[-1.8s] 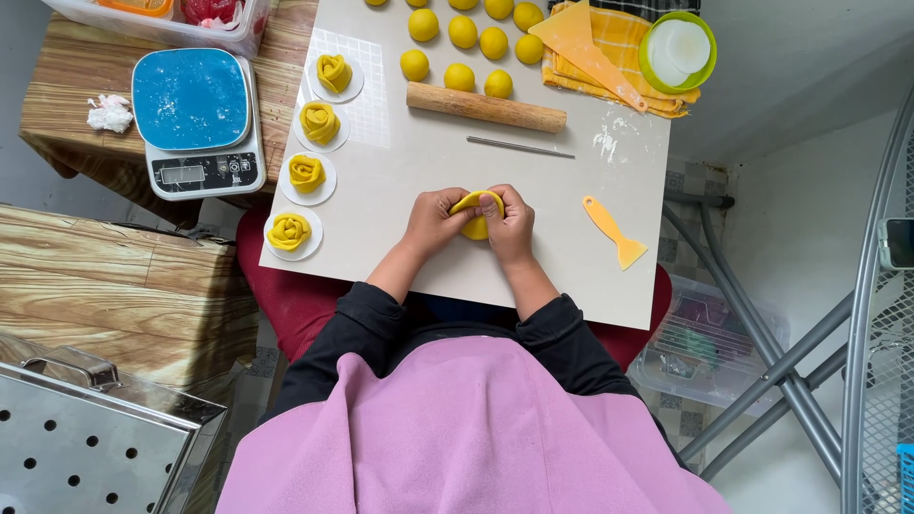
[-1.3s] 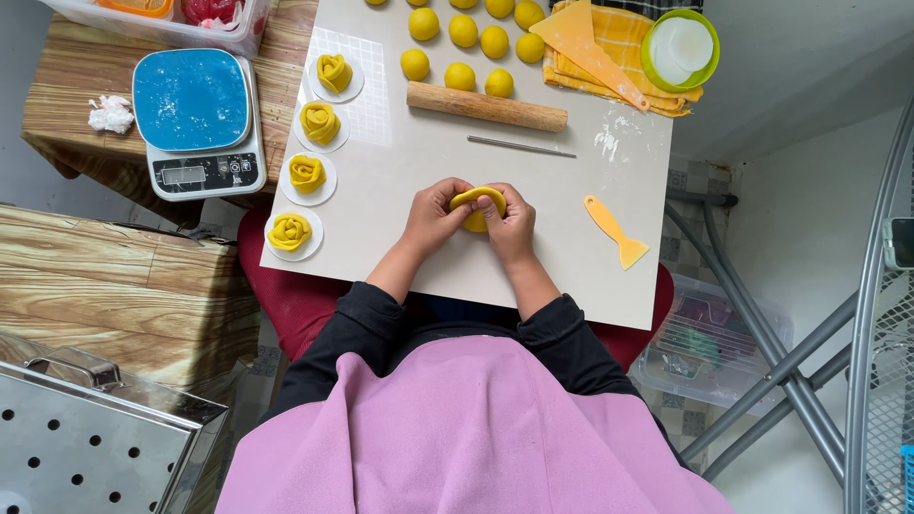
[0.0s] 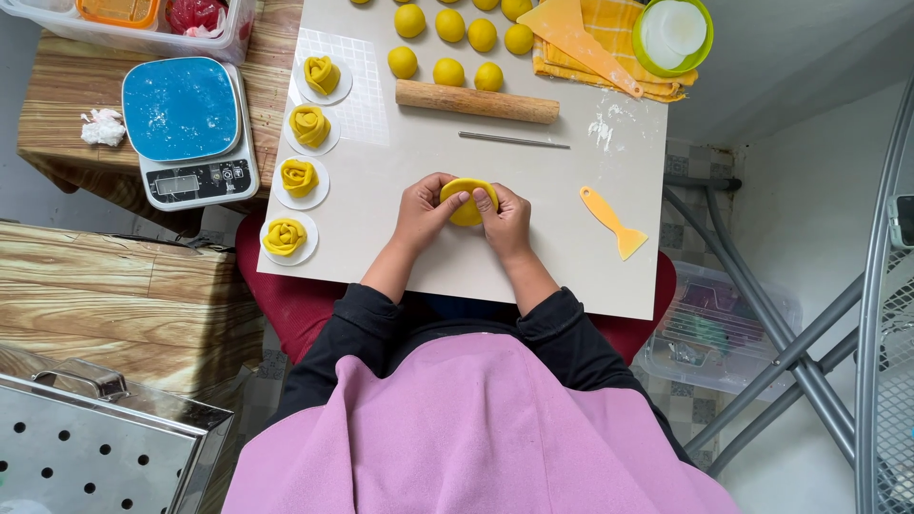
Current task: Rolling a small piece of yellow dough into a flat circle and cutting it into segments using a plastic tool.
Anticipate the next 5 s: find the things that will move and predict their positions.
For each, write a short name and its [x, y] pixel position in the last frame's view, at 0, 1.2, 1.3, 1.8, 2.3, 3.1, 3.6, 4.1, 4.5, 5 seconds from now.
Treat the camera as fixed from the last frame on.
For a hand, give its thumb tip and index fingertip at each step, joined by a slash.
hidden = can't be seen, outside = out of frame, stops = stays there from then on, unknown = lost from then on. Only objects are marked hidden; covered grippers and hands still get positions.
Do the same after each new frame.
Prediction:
right hand: [480, 188]/[475, 201] [489, 183]/[482, 195] [487, 185]/[481, 198] [480, 186]/[476, 194] [479, 185]/[476, 195] [498, 177]/[490, 189] [485, 184]/[481, 197] [483, 189]/[480, 205] [496, 187]/[488, 195] [485, 184]/[480, 192]

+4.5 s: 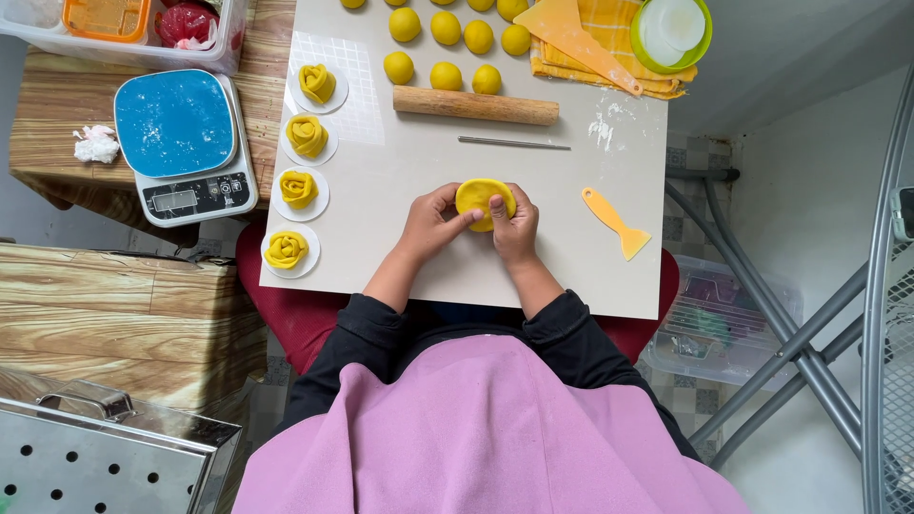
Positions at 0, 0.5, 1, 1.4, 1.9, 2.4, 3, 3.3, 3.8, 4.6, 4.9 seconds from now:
left hand: [481, 212]/[476, 195] [467, 202]/[469, 207] [470, 203]/[471, 204] [476, 195]/[476, 188] [467, 188]/[468, 187] [464, 187]/[467, 189] [475, 190]/[474, 181] [466, 186]/[470, 189] [467, 193]/[470, 188] stops
right hand: [499, 194]/[490, 200] [488, 191]/[483, 198] [484, 188]/[479, 192] [508, 175]/[497, 182] [477, 181]/[475, 191] [479, 176]/[477, 185] [489, 171]/[486, 178] [487, 170]/[483, 178] stops

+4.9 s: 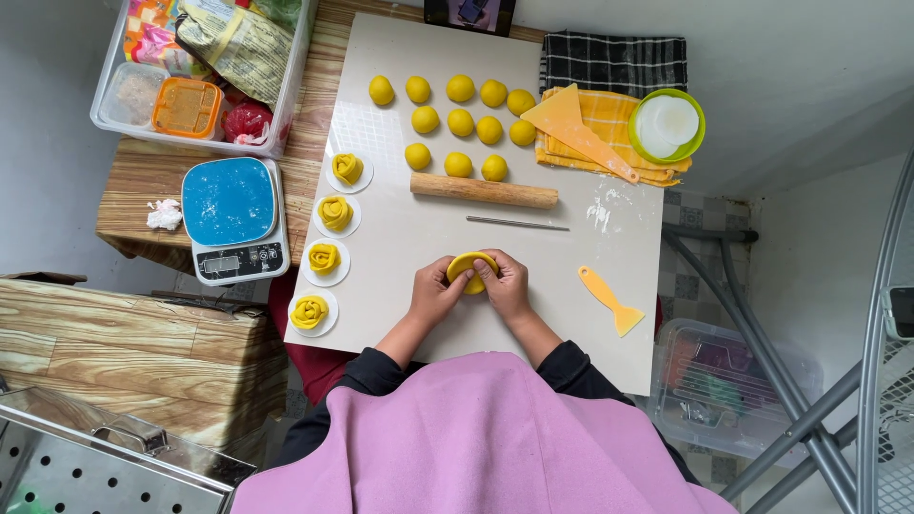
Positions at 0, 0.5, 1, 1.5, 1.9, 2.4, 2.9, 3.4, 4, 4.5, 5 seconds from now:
left hand: [469, 270]/[468, 267] [468, 273]/[469, 268] [467, 271]/[470, 270] [474, 275]/[473, 270] [470, 275]/[470, 275] [474, 270]/[472, 250] [442, 259]/[459, 247] [431, 246]/[465, 243] [427, 249]/[471, 256] [414, 245]/[465, 250] [418, 250]/[467, 254]
right hand: [478, 256]/[474, 259] [474, 260]/[473, 260] [475, 260]/[472, 261] [476, 259]/[474, 262] [473, 263]/[469, 265] [502, 251]/[500, 243] [551, 238]/[566, 217] [570, 226]/[597, 206] [436, 317]/[451, 252] [439, 313]/[456, 252] [447, 317]/[465, 255]

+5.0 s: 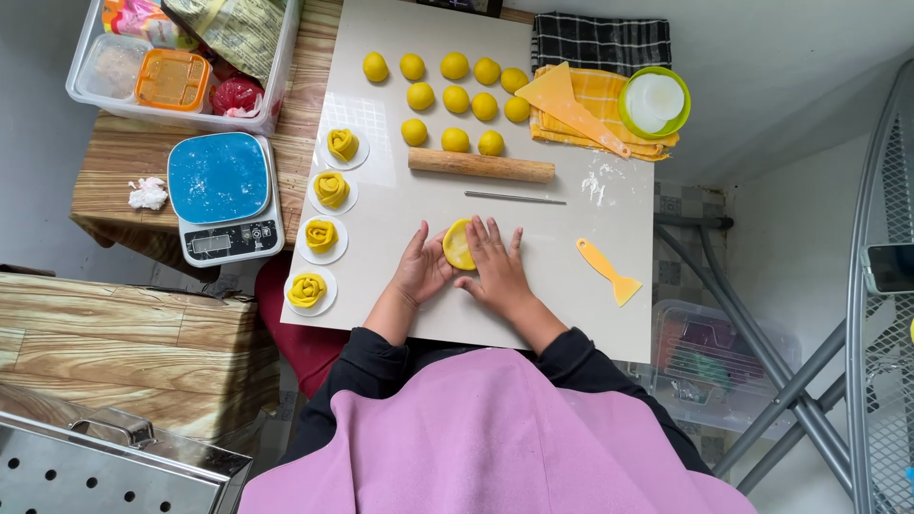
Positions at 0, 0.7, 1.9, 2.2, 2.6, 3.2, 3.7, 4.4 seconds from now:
left hand: [423, 219]/[470, 224] [435, 222]/[473, 225] [426, 216]/[463, 213] [438, 224]/[480, 230] [411, 218]/[459, 213] [410, 218]/[460, 213] [399, 219]/[451, 205] [409, 221]/[465, 217]
right hand: [452, 289]/[467, 228] [446, 278]/[458, 224] [450, 288]/[455, 236] [446, 289]/[460, 226] [455, 278]/[465, 227] [460, 271]/[465, 227] [458, 270]/[463, 228] [452, 281]/[460, 227]

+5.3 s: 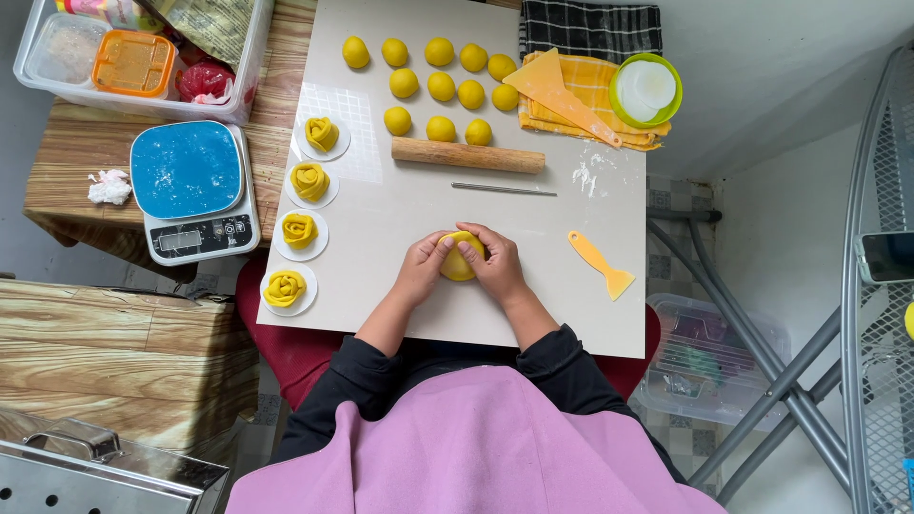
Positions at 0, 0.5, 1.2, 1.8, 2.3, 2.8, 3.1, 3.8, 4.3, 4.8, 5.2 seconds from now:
left hand: [452, 235]/[465, 234] [461, 255]/[461, 247] [471, 259]/[465, 246] [461, 246]/[456, 244] [457, 244]/[459, 246] [459, 249]/[456, 247] [464, 253]/[459, 245] [443, 235]/[447, 233] [457, 244]/[458, 248] stops
right hand: [460, 243]/[457, 225] [478, 235]/[474, 231] [478, 235]/[477, 235] [467, 244]/[472, 234] [472, 242]/[474, 251] [478, 237]/[473, 250] [485, 240]/[474, 245] [481, 243]/[469, 254] [480, 239]/[472, 248] [472, 242]/[474, 259] [478, 243]/[474, 257]

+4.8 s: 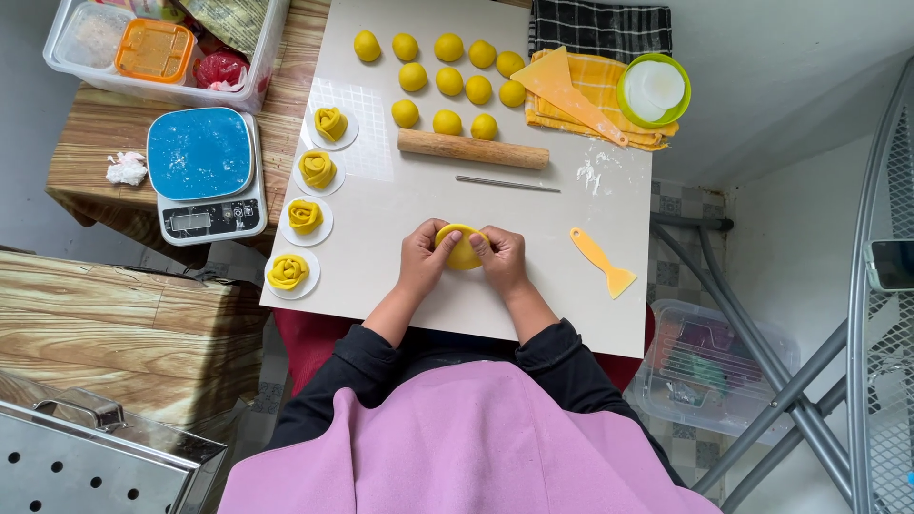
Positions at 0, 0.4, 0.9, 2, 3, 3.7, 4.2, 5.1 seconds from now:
flat yellow dough disc: [461, 246] [462, 246] [462, 251] [473, 224] stops
wooden rolling pin: [473, 150] [473, 150] [473, 150] [473, 150] [470, 226] [470, 261] [469, 219] [476, 253]
left hand: [454, 231]/[455, 233] [457, 231]/[458, 231] [456, 228]/[456, 242] [468, 224]/[463, 196] [436, 196]/[427, 161] [444, 271]/[431, 231] [460, 194]/[419, 145] [441, 229]/[437, 209]
right hand: [473, 233]/[474, 250] [478, 234]/[474, 248] [467, 231]/[469, 245] [492, 191]/[499, 185] [494, 198]/[502, 175] [498, 268]/[501, 232] [479, 178]/[504, 140] [504, 257]/[503, 238]

